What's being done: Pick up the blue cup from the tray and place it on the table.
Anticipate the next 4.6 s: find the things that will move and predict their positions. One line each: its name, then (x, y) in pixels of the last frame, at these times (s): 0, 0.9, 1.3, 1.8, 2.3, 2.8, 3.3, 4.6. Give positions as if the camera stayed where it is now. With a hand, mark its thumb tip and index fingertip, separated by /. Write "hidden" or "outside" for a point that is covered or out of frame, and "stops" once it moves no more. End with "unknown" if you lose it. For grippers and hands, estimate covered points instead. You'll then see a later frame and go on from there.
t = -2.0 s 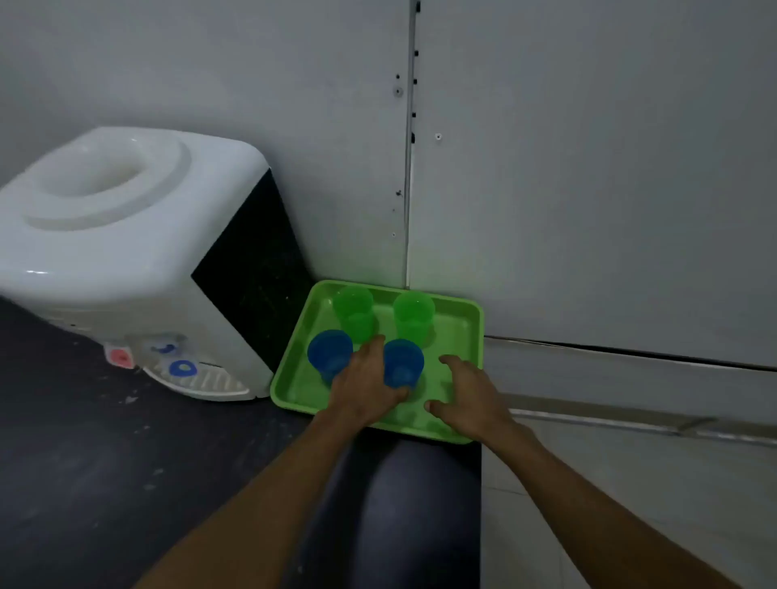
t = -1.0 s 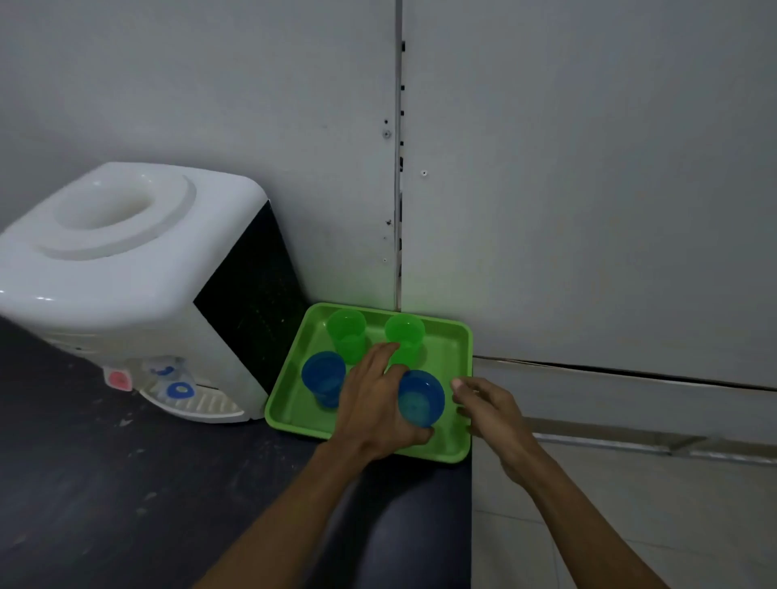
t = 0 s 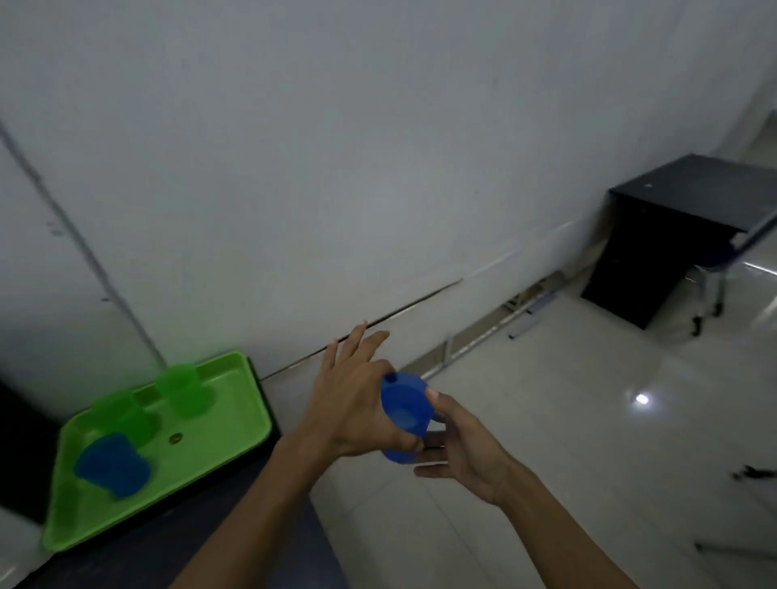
blue plastic cup: (406, 413) outside outside outside outside outside outside outside
left hand: (419, 441)/(400, 378) outside outside outside outside outside outside outside
right hand: (423, 394)/(401, 410) outside outside outside outside outside outside outside

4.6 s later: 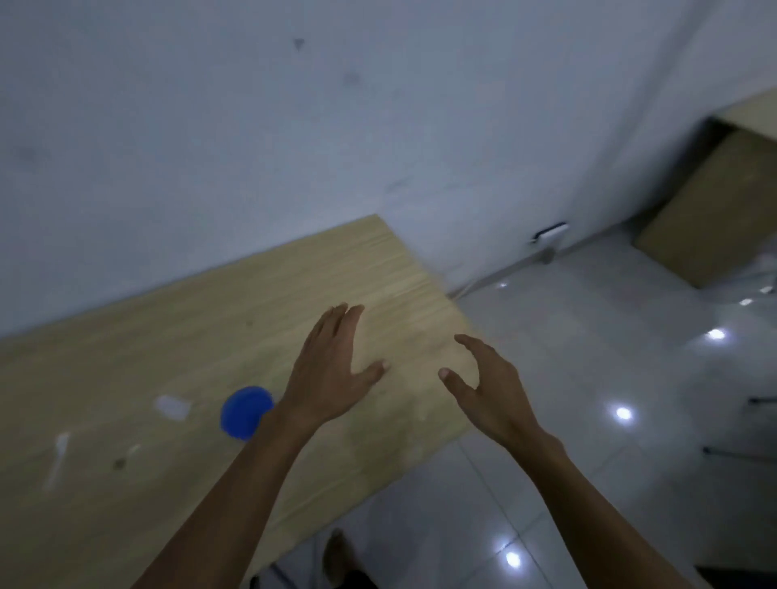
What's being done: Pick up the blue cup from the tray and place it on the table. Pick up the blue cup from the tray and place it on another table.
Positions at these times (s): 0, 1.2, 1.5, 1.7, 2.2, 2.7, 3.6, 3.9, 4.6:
left hand: (389, 359)/(359, 305) outside outside outside outside outside outside outside outside
right hand: (442, 367)/(457, 333) outside outside outside outside outside outside outside unknown

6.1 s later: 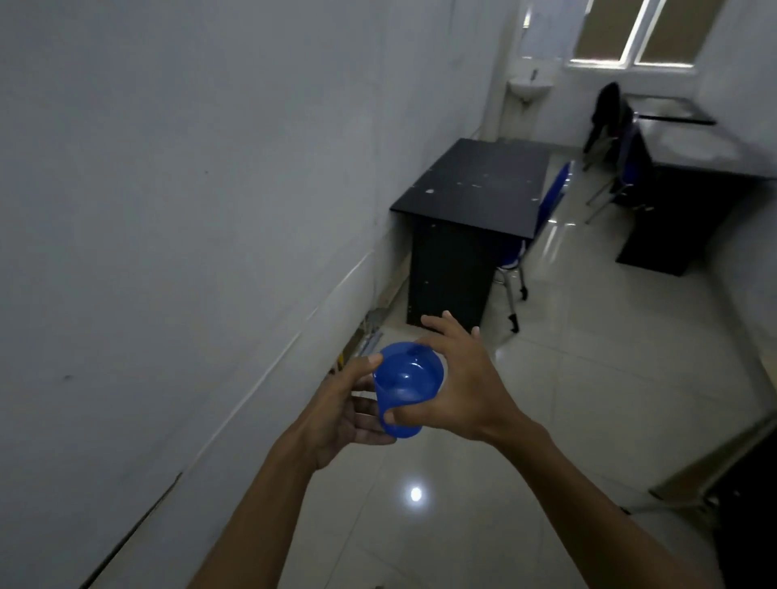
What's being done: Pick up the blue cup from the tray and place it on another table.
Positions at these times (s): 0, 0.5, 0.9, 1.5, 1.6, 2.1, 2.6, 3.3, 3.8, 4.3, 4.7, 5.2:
blue plastic cup: (407, 385) (506, 261) (584, 194) (632, 150) (634, 144) (652, 128) (662, 116) (636, 103) (604, 98) (565, 108) (535, 124) (522, 145)
left hand: (382, 358)/(395, 376) (495, 234)/(495, 264) (578, 166)/(572, 205) (626, 129)/(621, 162) (630, 123)/(624, 154) (648, 111)/(641, 138) (660, 102)/(654, 124) (633, 94)/(628, 110) (600, 92)/(598, 104) (562, 104)/(558, 116) (533, 121)/(528, 133) (518, 144)/(516, 151)
right hand: (388, 415)/(403, 345) (488, 267)/(517, 236) (572, 192)/(598, 166) (623, 146)/(647, 126) (625, 140)/(649, 122) (646, 119)/(662, 112) (659, 113)/(670, 102) (636, 99)/(637, 92) (608, 98)/(599, 91) (571, 109)/(558, 104) (543, 124)/(528, 122) (529, 145)/(513, 146)

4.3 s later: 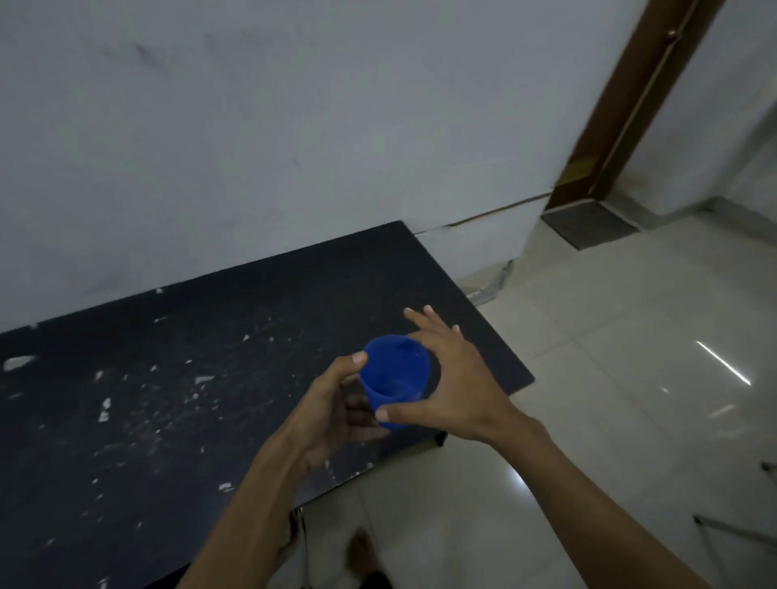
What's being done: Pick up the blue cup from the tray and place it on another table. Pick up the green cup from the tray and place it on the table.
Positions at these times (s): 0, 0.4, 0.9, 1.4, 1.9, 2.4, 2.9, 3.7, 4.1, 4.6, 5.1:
blue plastic cup: (395, 378) (312, 350) (286, 376) (287, 381) (288, 383) (288, 377) (288, 377) hidden hidden hidden hidden
left hand: (371, 361)/(393, 379) (291, 343)/(311, 355) (267, 370)/(282, 378) (266, 378)/(281, 386) (269, 380)/(281, 387) (235, 378)/(241, 387) (71, 520)/(47, 504) unknown
right hand: (379, 413)/(388, 343) (296, 380)/(305, 326) (273, 399)/(285, 357) (276, 402)/(288, 362) (280, 410)/(289, 365) (262, 404)/(285, 340) (141, 486)/(155, 395) unknown

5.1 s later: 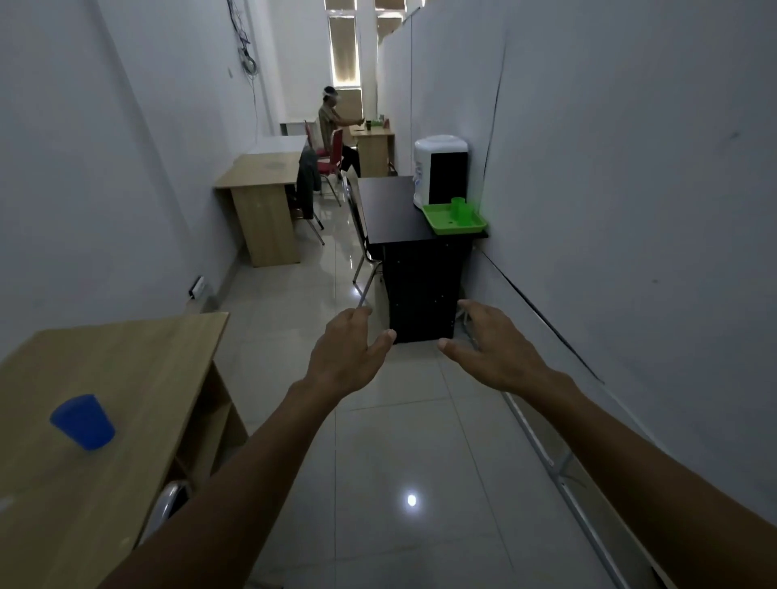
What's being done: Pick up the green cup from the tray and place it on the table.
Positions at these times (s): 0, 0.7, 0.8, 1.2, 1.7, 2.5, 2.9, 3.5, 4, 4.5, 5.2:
green plastic cup: (464, 215) (464, 215) (464, 215) (464, 215) (464, 215) (464, 215) (468, 214) (469, 205) (479, 184) (489, 179) (473, 207)
left hand: (391, 329)/(368, 306) (406, 215)/(395, 208) (408, 209)/(397, 203) (412, 191)/(405, 186) (432, 186)/(428, 182) (465, 209)/(459, 201) (472, 211)/(466, 206) (472, 200)/(469, 199) (476, 181)/(481, 176) (481, 175)/(495, 170) (452, 197)/(487, 196)
right hand: (440, 340)/(463, 297) (431, 219)/(442, 199) (431, 214)/(441, 195) (429, 198)/(437, 183) (443, 196)/(452, 186) (467, 209)/(475, 208) (472, 211)/(480, 211) (478, 208)/(481, 207) (481, 172)/(477, 179) (488, 168)/(487, 177) (471, 190)/(476, 208)

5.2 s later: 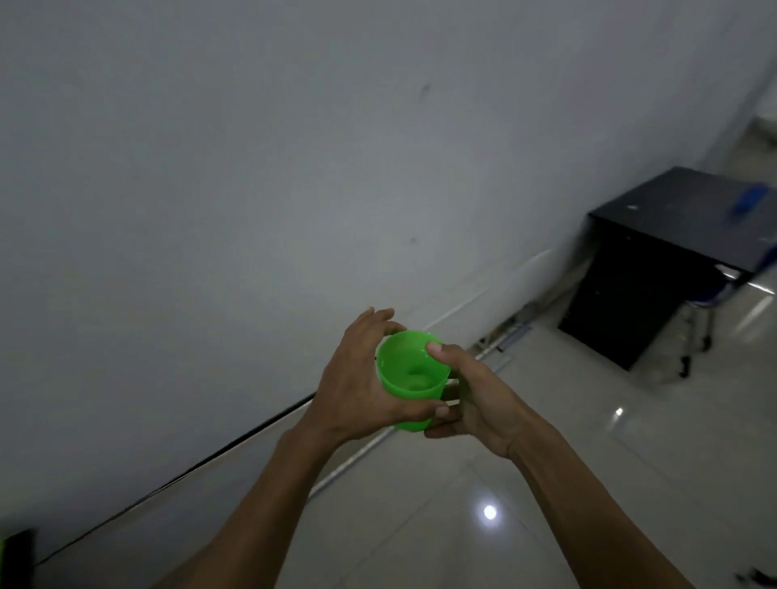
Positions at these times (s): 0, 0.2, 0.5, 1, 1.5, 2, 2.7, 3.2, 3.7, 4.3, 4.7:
green plastic cup: (413, 375) (527, 368) (668, 350) outside outside outside outside outside outside outside outside
left hand: (442, 409)/(407, 331) (566, 404)/(535, 331) (707, 376)/(686, 312) outside outside outside outside outside outside outside outside
right hand: (427, 352)/(408, 370) (556, 345)/(525, 360) (708, 325)/(668, 343) outside outside outside outside outside outside outside outside

